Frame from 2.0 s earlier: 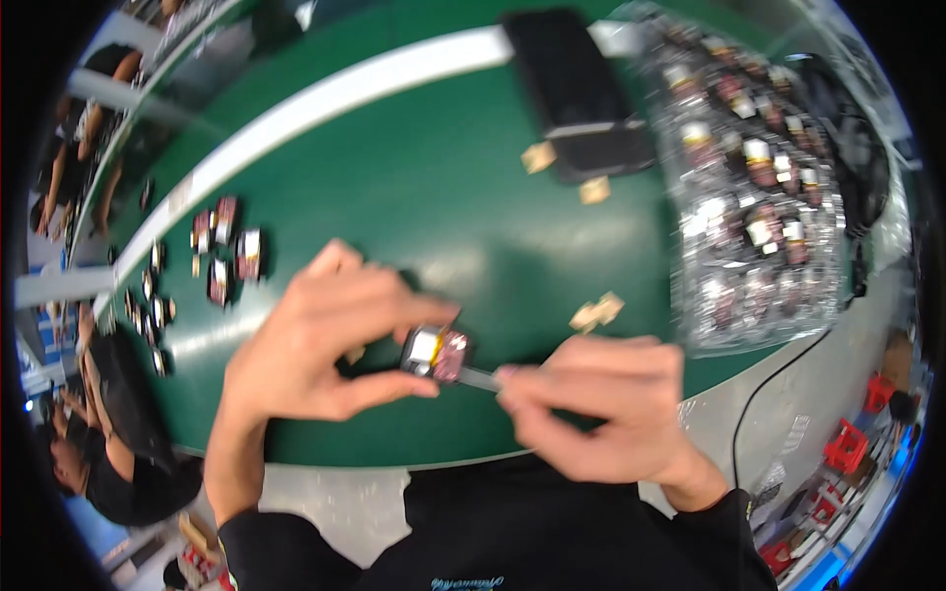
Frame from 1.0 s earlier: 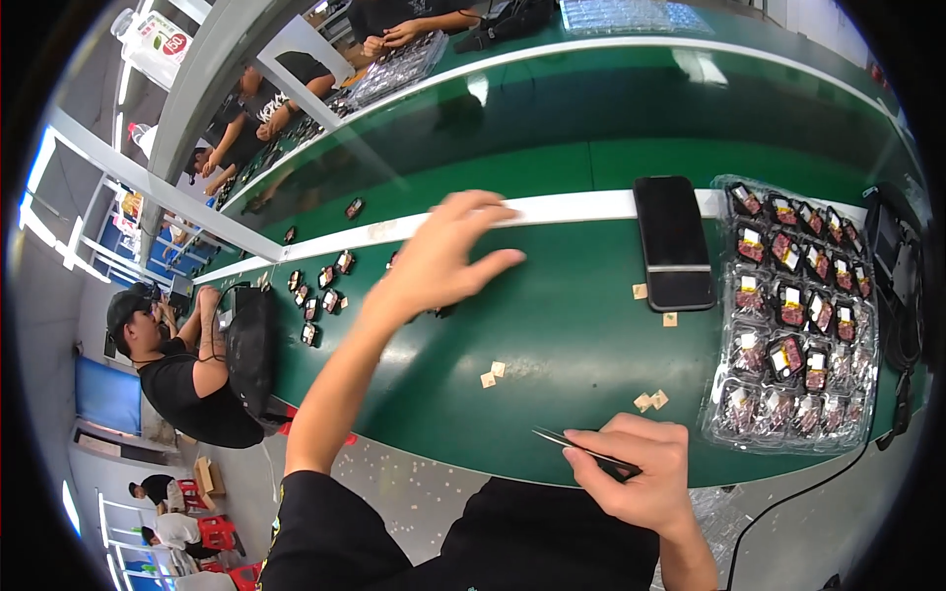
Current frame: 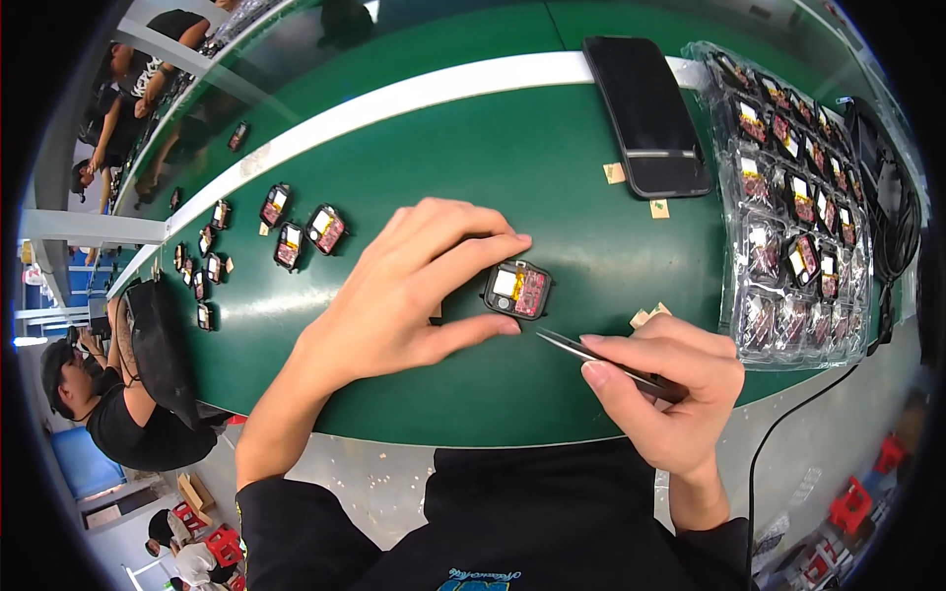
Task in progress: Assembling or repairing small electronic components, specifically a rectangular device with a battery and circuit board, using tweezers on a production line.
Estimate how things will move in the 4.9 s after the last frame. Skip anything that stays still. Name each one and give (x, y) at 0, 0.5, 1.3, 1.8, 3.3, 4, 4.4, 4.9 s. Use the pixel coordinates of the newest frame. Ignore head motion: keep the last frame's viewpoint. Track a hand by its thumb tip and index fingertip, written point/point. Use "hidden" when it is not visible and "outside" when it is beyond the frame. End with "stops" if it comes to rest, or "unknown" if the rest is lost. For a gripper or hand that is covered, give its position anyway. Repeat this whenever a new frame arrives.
metal tweezers: (612, 365) (596, 358) (574, 345) (570, 352) (529, 394) (571, 395) (604, 380) (613, 367)
black watch case with battery and red board: (517, 290) (519, 341) (514, 340) (510, 348) (862, 241) stops
black watch case with battery and red board: hidden hidden hidden hidden hidden (331, 84) (496, 254) (499, 265)
left hand: (492, 327)/(523, 248) (500, 397)/(519, 308) (498, 398)/(506, 305) (491, 410)/(504, 316) (840, 229)/(854, 220) (348, 100)/(345, 74) (486, 330)/(507, 194) (484, 307)/(489, 232)
right hand: (589, 363)/(593, 338) (590, 357)/(582, 335) (584, 358)/(573, 330) (583, 361)/(570, 338) (531, 409)/(524, 395) (556, 403)/(550, 385) (583, 382)/(583, 352) (591, 366)/(593, 337)

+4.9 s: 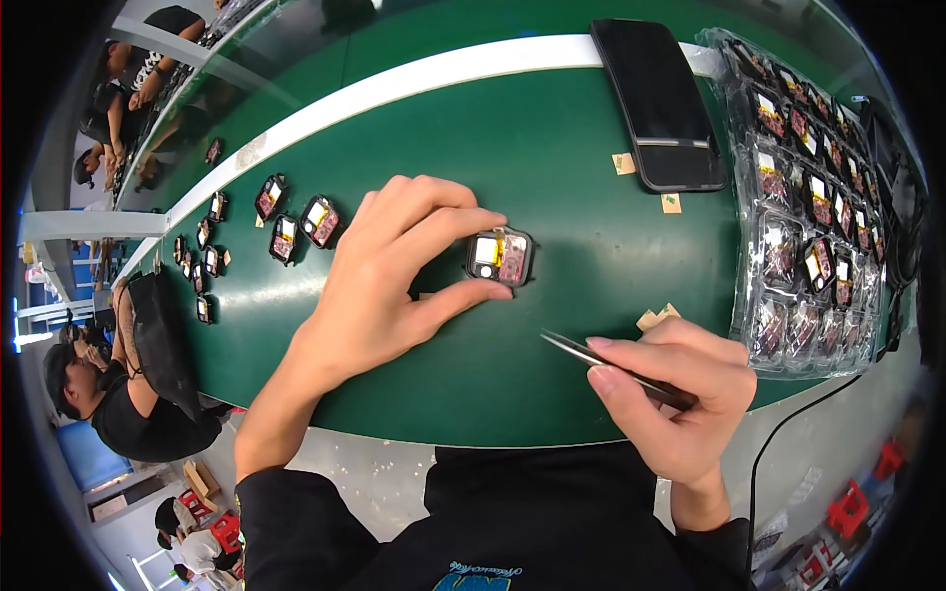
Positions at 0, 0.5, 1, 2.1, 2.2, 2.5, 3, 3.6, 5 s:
metal tweezers: (618, 369) (583, 345) (574, 341) (568, 349) (567, 349) (569, 351) (567, 353) (535, 411) (584, 387)
black watch case with battery and red board: (501, 257) (516, 338) (517, 338) (502, 344) (501, 343) (503, 347) (499, 348) (487, 259) (878, 294)
left hand: (486, 301)/(490, 223) (500, 390)/(517, 296) (499, 395)/(508, 296) (476, 409)/(500, 306) (478, 408)/(500, 307) (480, 407)/(500, 313) (479, 406)/(497, 315) (493, 311)/(498, 221) (370, 121)/(380, 67)
right hand: (595, 367)/(599, 338) (590, 357)/(585, 335) (589, 358)/(579, 324) (587, 360)/(572, 335) (587, 359)/(572, 335) (585, 359)/(570, 334) (584, 361)/(567, 334) (536, 413)/(536, 402) (570, 389)/(566, 368)

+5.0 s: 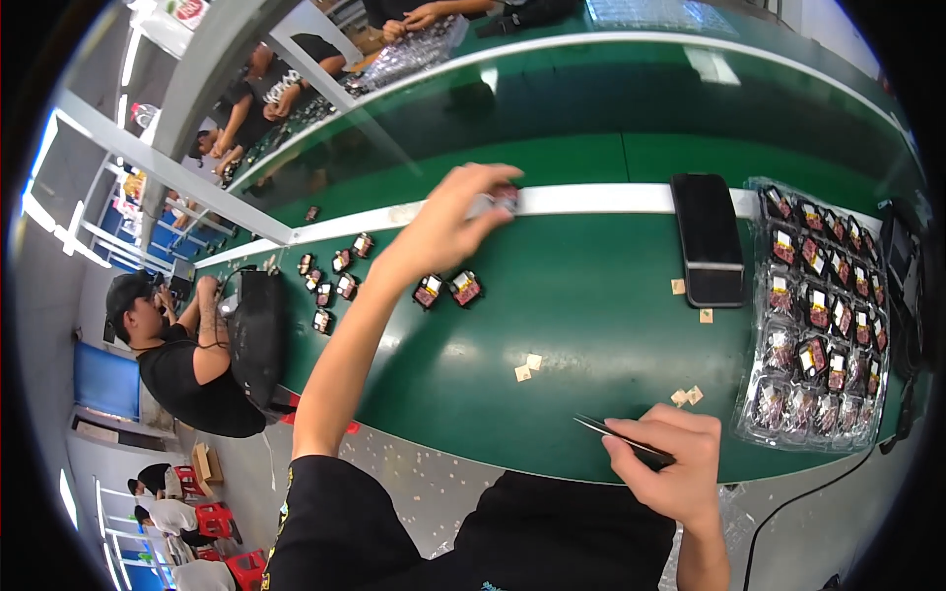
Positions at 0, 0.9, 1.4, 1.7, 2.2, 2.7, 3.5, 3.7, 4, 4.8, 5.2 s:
metal tweezers: (624, 439) (651, 415) (637, 415) (639, 417) (626, 408) (621, 410) (583, 448) (596, 436) (581, 432) (616, 434) (634, 431)
black watch case with battery and red board: (498, 198) (586, 363) (586, 394) (583, 392) (578, 393) (574, 397) (595, 339) (804, 346) (853, 366) stops
black watch case with battery and red board: (466, 287) (466, 287) (466, 287) (466, 287) (466, 287) (466, 287) (466, 287) (466, 287) (466, 287) (512, 308) (566, 357)
left hand: (501, 222)/(515, 181) (566, 393)/(585, 339) (564, 431)/(590, 370) (564, 434)/(587, 366) (551, 430)/(579, 367) (551, 437)/(577, 376) (580, 374)/(595, 308) (767, 375)/(797, 316) (830, 362)/(856, 350) (503, 338)/(492, 291) (546, 389)/(569, 335)
right hand: (613, 440)/(613, 423) (639, 416)/(644, 391) (633, 413)/(628, 392) (635, 416)/(632, 390) (630, 417)/(624, 393) (629, 418)/(621, 394) (584, 449)/(587, 444) (592, 440)/(595, 435) (581, 439)/(583, 432) (609, 433)/(609, 418) (621, 427)/(624, 409)

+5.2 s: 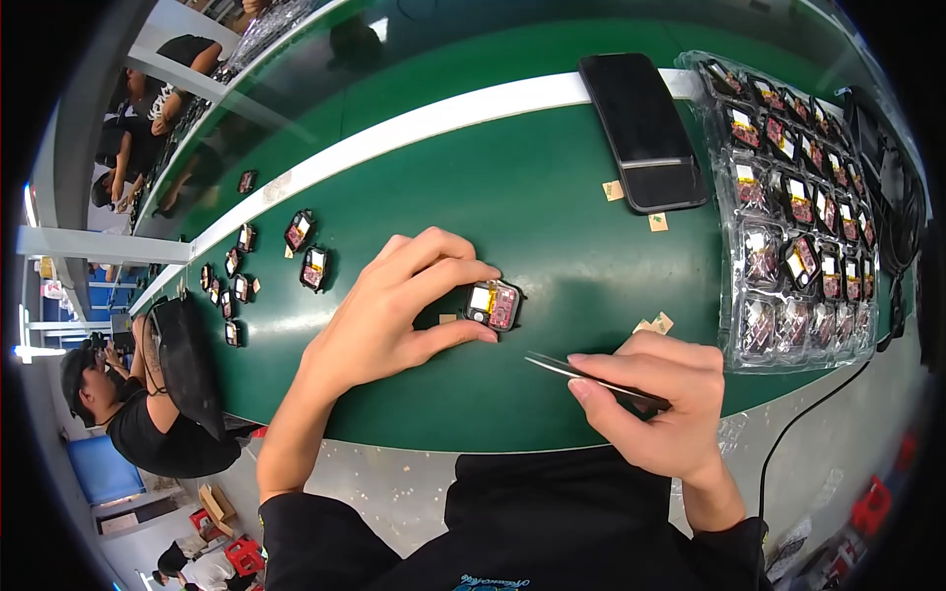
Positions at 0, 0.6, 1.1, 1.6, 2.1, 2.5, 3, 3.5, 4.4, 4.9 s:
metal tweezers: (597, 383) (585, 354) (577, 349) (577, 356) (573, 358) (569, 359) (554, 413) (543, 403) (589, 391) (607, 376)
black watch case with battery and red board: (494, 304) (519, 345) (521, 343) (511, 350) (509, 352) (509, 354) (519, 296) (761, 255) stops
black watch case with battery and red board: hidden hidden hidden hidden hidden hidden hidden hidden (463, 215) (514, 295)
left hand: (481, 346)/(492, 277) (506, 395)/(519, 309) (512, 395)/(513, 309) (493, 409)/(505, 316) (498, 408)/(505, 319) (497, 405)/(501, 325) (516, 338)/(527, 260) (704, 255)/(770, 218) (446, 245)/(468, 170) (495, 336)/(500, 266)
right hand: (580, 379)/(579, 359) (588, 353)/(575, 337) (587, 357)/(576, 330) (587, 360)/(573, 338) (584, 361)/(569, 342) (582, 364)/(566, 345) (559, 419)/(568, 416) (542, 417)/(536, 407) (573, 391)/(567, 371) (588, 371)/(587, 347)

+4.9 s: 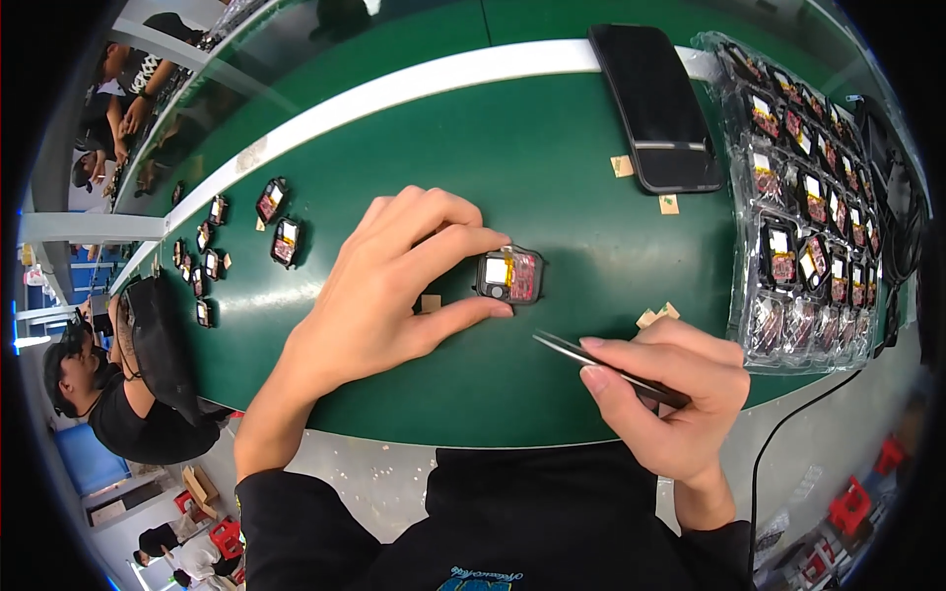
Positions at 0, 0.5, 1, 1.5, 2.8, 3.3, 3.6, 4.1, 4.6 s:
metal tweezers: (612, 369) (598, 347) (585, 338) (580, 345) (581, 350) (575, 350) (569, 355) (583, 373) (566, 411)
black watch case with battery and red board: (510, 275) (522, 329) (523, 328) (509, 337) (510, 343) (507, 343) (506, 343) (508, 332) (733, 183)
left hand: (487, 320)/(497, 242) (503, 376)/(519, 294) (503, 382)/(514, 291) (490, 395)/(506, 300) (489, 399)/(508, 311) (492, 399)/(504, 310) (490, 395)/(502, 310) (483, 380)/(508, 298) (696, 225)/(728, 158)
right hand: (590, 363)/(592, 337) (593, 348)/(585, 326) (593, 349)/(584, 316) (590, 351)/(578, 327) (589, 355)/(577, 331) (592, 356)/(574, 334) (582, 358)/(568, 337) (589, 376)/(585, 359) (559, 414)/(553, 401)

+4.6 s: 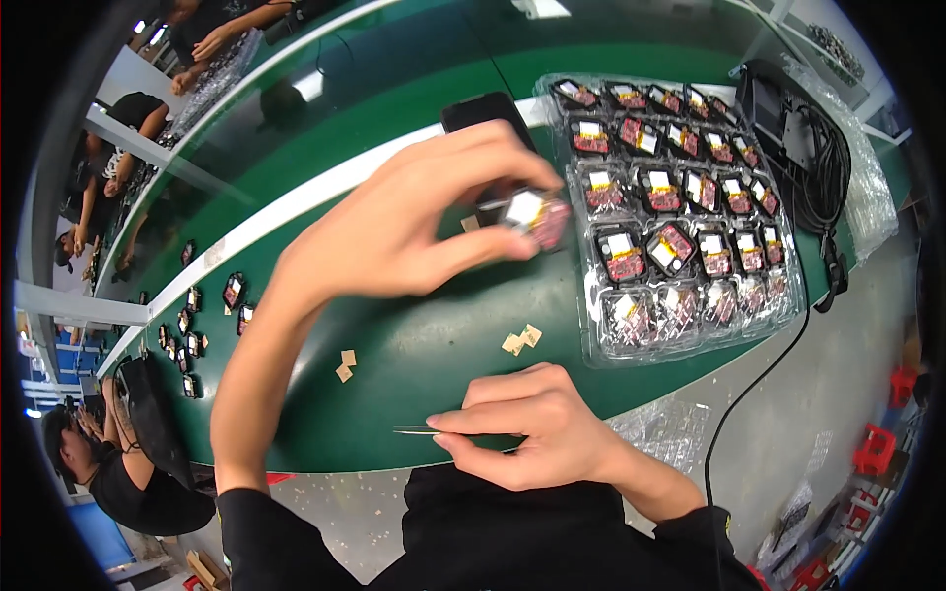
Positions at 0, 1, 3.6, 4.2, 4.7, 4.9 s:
metal tweezers: (451, 433) (490, 406) (455, 384) stops
black watch case with battery and red board: (534, 217) (605, 198) stops
black watch case with battery and red board: hidden (209, 229) (402, 389) (406, 392) (417, 385) (421, 381)
left hand: (520, 261)/(543, 194) (223, 226)/(210, 212) (390, 434)/(394, 362) (398, 434)/(400, 367) (414, 423)/(421, 355) (395, 409)/(422, 335)
right hand: (449, 437)/(434, 425) (481, 411)/(470, 394) (469, 386)/(448, 371) (472, 393)/(449, 375) (453, 402)/(447, 357) (432, 405)/(430, 360)

